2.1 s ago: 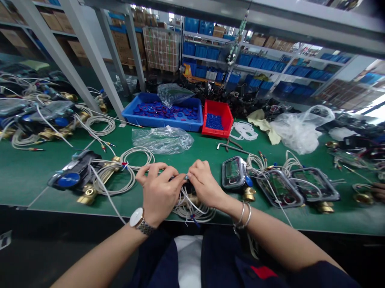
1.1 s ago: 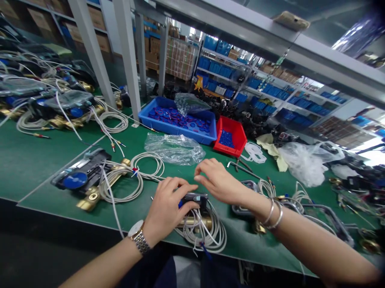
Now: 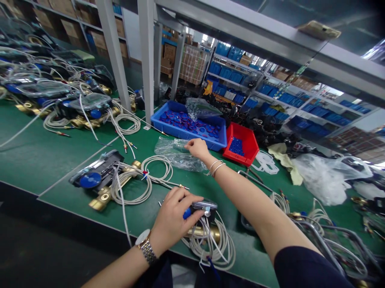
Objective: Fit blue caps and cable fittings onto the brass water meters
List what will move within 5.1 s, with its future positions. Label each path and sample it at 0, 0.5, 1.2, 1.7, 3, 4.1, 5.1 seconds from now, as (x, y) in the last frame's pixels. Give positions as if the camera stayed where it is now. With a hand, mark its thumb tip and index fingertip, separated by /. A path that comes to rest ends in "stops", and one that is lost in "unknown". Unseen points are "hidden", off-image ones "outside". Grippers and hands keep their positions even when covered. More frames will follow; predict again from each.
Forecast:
brass water meter with blue cap and coiled grey cables: (200, 218) (201, 220) (201, 218) (200, 219) (201, 220) (199, 219) (206, 224)
small pale blue seal with green wire: hidden hidden (179, 141) (176, 141) (243, 125) (189, 190) (218, 194)
left hand: (202, 211)/(203, 200) (202, 211)/(203, 201) (202, 211)/(203, 200) (203, 211)/(203, 201) (200, 213)/(195, 187) (192, 220)/(187, 194) (193, 223)/(192, 225)

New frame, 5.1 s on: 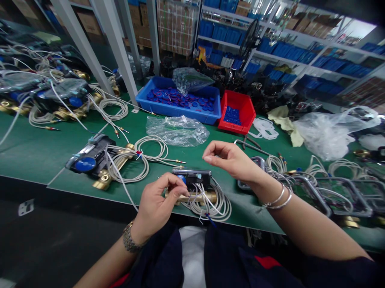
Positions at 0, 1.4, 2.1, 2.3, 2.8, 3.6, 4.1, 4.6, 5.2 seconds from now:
brass water meter with blue cap and coiled grey cables: (194, 186) (194, 188) (194, 188) (194, 188) (196, 194) (196, 195) (193, 195) (191, 193) (189, 192)
small pale blue seal with green wire: (204, 158) (208, 178) (201, 184) (199, 184) (195, 182) (194, 172) (191, 172) stops
left hand: (183, 186)/(183, 189) (194, 186)/(193, 189) (194, 188)/(197, 172) (189, 188)/(202, 175) (191, 185)/(200, 180) (189, 177)/(195, 168) (189, 174)/(193, 168) (189, 175)/(191, 170) (187, 174)/(189, 170)
right hand: (205, 160)/(205, 160) (210, 184)/(204, 170) (201, 193)/(202, 166) (196, 191)/(201, 164) (199, 184)/(197, 187) (198, 171)/(197, 176) (194, 169)/(195, 175) (190, 172)/(191, 174) (189, 172)/(189, 171)

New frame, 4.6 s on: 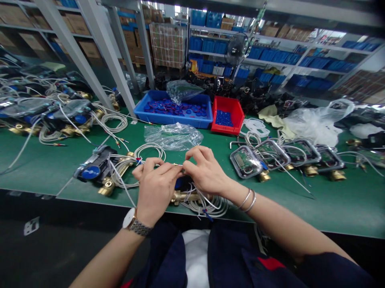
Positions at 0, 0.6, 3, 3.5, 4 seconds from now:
brass water meter with blue cap and coiled grey cables: (185, 189) (184, 188) hidden (25, 151) (25, 151)
brass water meter with blue cap and coiled white cables: (248, 163) (248, 163) (246, 163) (217, 164) (190, 187)
right hand: (183, 171)/(185, 173) (182, 172)/(184, 171) (257, 156)/(263, 145) (228, 168)/(227, 157) (200, 155)/(200, 159)

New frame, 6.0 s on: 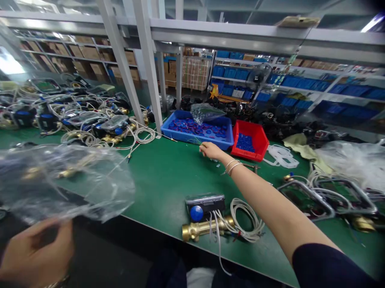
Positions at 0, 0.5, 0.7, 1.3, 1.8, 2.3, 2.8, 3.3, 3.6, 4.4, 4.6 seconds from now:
brass water meter with blue cap and coiled white cables: (206, 214) (206, 214) (206, 214) (207, 212) (215, 211) (219, 209) (217, 205) (215, 205) (215, 205) (218, 210) (220, 209)
small pale blue seal with green wire: hidden (227, 158) (227, 160) (227, 166) (218, 180) (218, 190) (227, 178) (219, 182) (219, 180) hidden hidden
right hand: (197, 148)/(197, 146) (223, 155)/(224, 152) (225, 161)/(226, 157) (226, 166)/(227, 162) (218, 178)/(220, 181) (224, 192)/(222, 187) (228, 178)/(226, 180) (219, 180)/(218, 183) (219, 179)/(218, 182) (214, 185)/(208, 184) (219, 182)/(216, 183)

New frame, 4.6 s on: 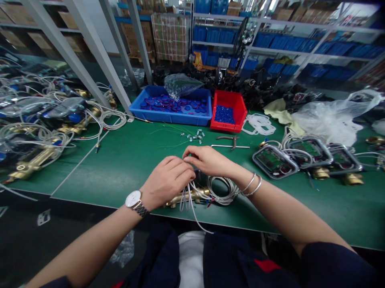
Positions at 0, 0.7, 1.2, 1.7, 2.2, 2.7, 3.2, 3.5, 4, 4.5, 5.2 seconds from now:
small pale blue seal with green wire: hidden (215, 176) (208, 179) (207, 179) (208, 180) (207, 180) (198, 184) (191, 179) (189, 176) (190, 174) (191, 170)
left hand: (192, 179)/(194, 180) (191, 189)/(191, 190) (192, 190)/(191, 195) (191, 192)/(190, 196) (191, 191)/(191, 196) (191, 193)/(190, 198) (192, 187)/(193, 179) (186, 182)/(191, 175) (182, 178)/(188, 176) (182, 176)/(189, 174) (186, 171)/(192, 169)
right hand: (188, 159)/(186, 160) (216, 177)/(211, 171) (211, 179)/(202, 173) (210, 179)/(202, 174) (210, 181)/(203, 174) (207, 185)/(203, 175) (194, 191)/(199, 166) (194, 186)/(193, 176) (191, 176)/(191, 184) (190, 175)/(190, 178) (192, 170)/(193, 173)

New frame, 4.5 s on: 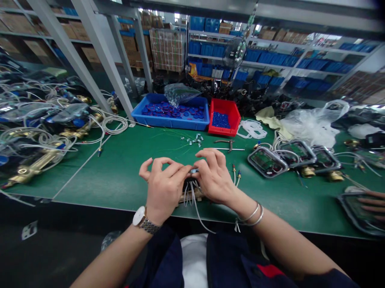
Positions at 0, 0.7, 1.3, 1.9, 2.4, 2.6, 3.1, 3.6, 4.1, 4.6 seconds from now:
small pale blue seal with green wire: hidden hidden hidden hidden hidden (181, 151) (186, 134) (180, 161) (176, 156) (179, 161)
left hand: (188, 172)/(194, 170) (191, 168)/(196, 166) (194, 170)/(196, 168) (194, 170)/(196, 172) (189, 177)/(186, 159) (177, 183)/(172, 165) (177, 187)/(171, 169) (177, 186)/(172, 169) (182, 185)/(172, 168) (177, 177)/(177, 180)
right hand: (194, 171)/(194, 174) (197, 168)/(197, 170) (197, 168)/(196, 172) (197, 169)/(198, 176) (190, 155)/(184, 149) (184, 155)/(180, 152) (186, 136)/(186, 137) (180, 161)/(180, 163) (179, 157)/(170, 157) (182, 161)/(176, 160)

